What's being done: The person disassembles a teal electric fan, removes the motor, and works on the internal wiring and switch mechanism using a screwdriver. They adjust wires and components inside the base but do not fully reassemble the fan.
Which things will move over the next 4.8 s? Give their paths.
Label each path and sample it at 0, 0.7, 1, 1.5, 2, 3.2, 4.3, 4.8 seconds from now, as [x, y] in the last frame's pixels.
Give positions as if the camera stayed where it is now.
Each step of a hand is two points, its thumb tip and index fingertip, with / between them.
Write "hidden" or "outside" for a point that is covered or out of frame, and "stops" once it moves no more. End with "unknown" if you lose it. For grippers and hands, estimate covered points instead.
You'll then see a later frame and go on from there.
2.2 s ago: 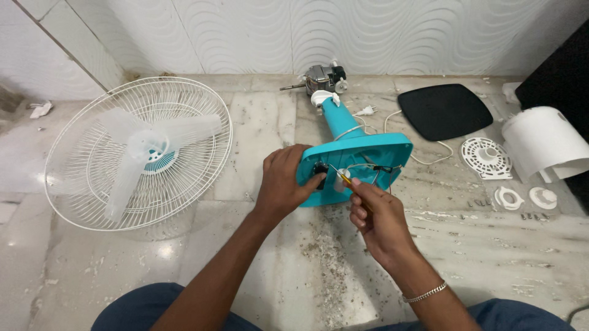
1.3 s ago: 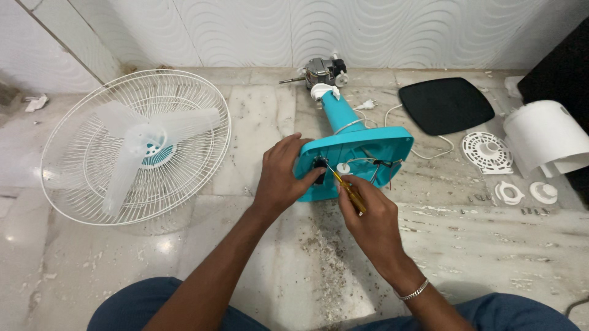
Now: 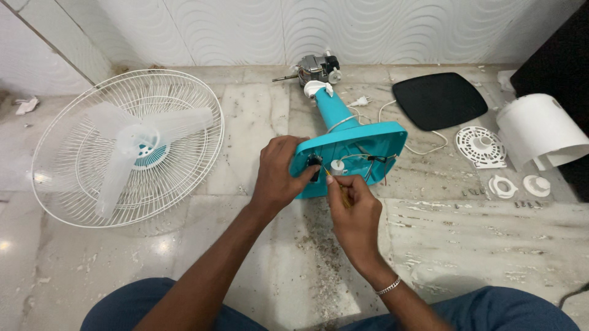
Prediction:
teal fan base with motor: [348, 154] [347, 154] [347, 154] [345, 154] [346, 154] [345, 154] [345, 143] [360, 139]
yellow screwdriver: [337, 186] [398, 157] [450, 161] [439, 182] [428, 196] stops
small metal screw: hidden hidden hidden hidden hidden hidden [356, 182] [343, 167]
left hand: [317, 170]/[308, 142] [317, 170]/[306, 141] [319, 172]/[303, 139] [317, 169]/[302, 139] [317, 169]/[300, 139] [317, 171]/[302, 142] [305, 158]/[297, 148] [323, 160]/[313, 128]
right hand: [330, 180]/[332, 184] [410, 154]/[397, 154] [449, 158]/[446, 151] [433, 186]/[441, 179] [433, 184]/[445, 183] [459, 206]/[463, 203] [359, 187]/[360, 179] [342, 171]/[347, 161]

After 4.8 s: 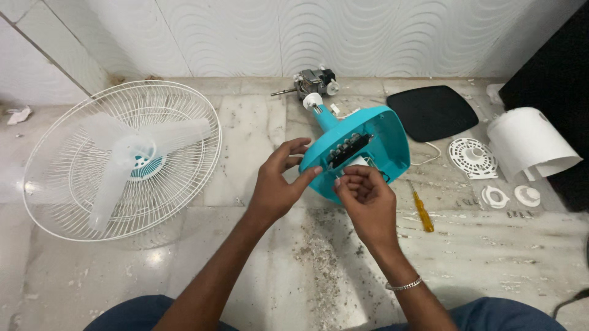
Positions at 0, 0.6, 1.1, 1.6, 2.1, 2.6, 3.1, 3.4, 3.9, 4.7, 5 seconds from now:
small metal screw: [338, 177] [336, 176] [336, 175] [333, 175] [328, 173] [322, 170] [322, 169] [321, 169] [323, 168] hidden hidden
left hand: [319, 171]/[308, 139] [320, 174]/[296, 146] [319, 172]/[302, 144] [319, 175]/[302, 145] [317, 176]/[301, 145] [316, 175]/[303, 144] [315, 175]/[303, 144] [315, 175]/[304, 144] [316, 175]/[303, 146] [317, 175]/[302, 146] [315, 175]/[307, 137]
right hand: [338, 182]/[342, 171] [339, 180]/[339, 175] [339, 181]/[340, 176] [335, 181]/[337, 175] [330, 179]/[330, 172] [325, 177]/[325, 170] [323, 176]/[323, 168] [322, 178]/[325, 173] [325, 174]/[327, 173] [435, 175]/[441, 177] [420, 213]/[430, 203]

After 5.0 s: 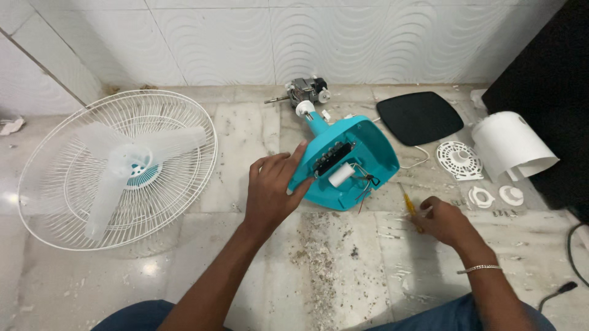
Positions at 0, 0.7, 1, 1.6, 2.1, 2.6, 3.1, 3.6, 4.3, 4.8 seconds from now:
yellow screwdriver: [411, 209] [424, 168] [375, 194] [349, 211] [346, 212] [347, 212] [339, 212] [344, 208] [339, 208] [337, 207]
right hand: [415, 217]/[425, 207] [421, 184]/[429, 170] [377, 203]/[380, 188] [346, 219]/[353, 209] [341, 220]/[348, 209] [343, 219]/[349, 209] [335, 218]/[343, 212] [352, 210]/[350, 208] [340, 218]/[339, 198] [341, 218]/[339, 200]

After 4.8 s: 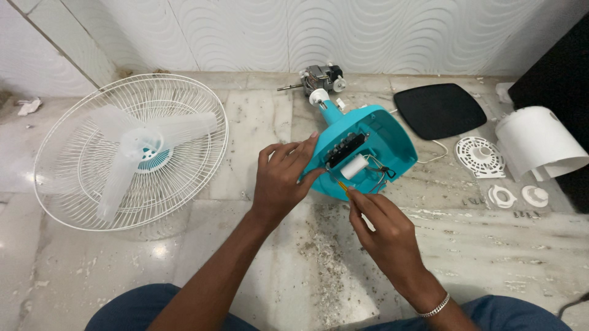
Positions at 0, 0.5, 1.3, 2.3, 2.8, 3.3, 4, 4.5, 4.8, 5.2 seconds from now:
right hand: [352, 209]/[351, 190] [352, 210]/[350, 189] [364, 198]/[357, 197] [351, 201]/[353, 186] [345, 203]/[350, 193] [364, 192]/[357, 201] [353, 201]/[356, 188] stops

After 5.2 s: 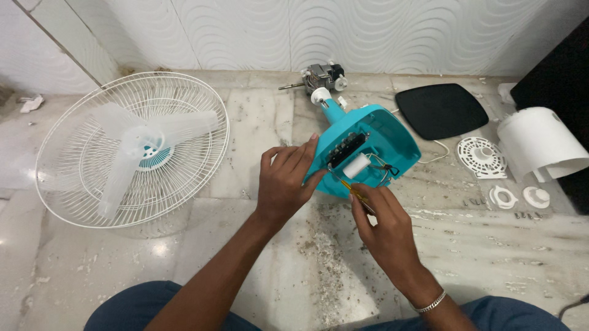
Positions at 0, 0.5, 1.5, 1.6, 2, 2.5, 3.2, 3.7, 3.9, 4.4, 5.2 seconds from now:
right hand: [351, 202]/[353, 187] [353, 195]/[350, 199] [356, 199]/[358, 184] [356, 199]/[358, 185] [355, 198]/[357, 185] [354, 197]/[356, 183] [353, 197]/[356, 184] [352, 196]/[355, 183] [351, 199]/[354, 185] [365, 190]/[362, 191] [353, 200]/[358, 186]

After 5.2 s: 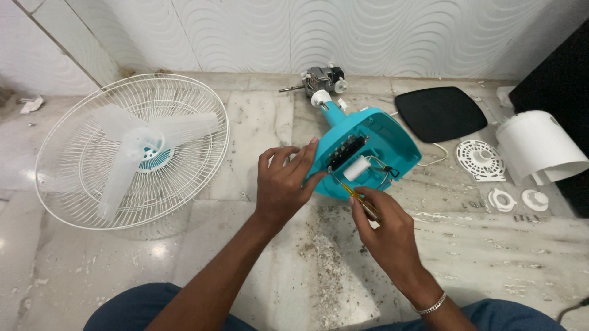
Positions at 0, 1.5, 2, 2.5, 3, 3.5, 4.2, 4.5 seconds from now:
yellow screwdriver: [357, 198] [356, 199] [369, 193] [352, 191] [347, 185] [368, 184] [354, 199] [352, 200]
right hand: [353, 204]/[358, 190] [357, 198]/[353, 201] [364, 200]/[368, 187] [355, 202]/[352, 190] [353, 199]/[349, 184] [375, 188]/[370, 188] [350, 204]/[353, 191] [346, 205]/[350, 191]

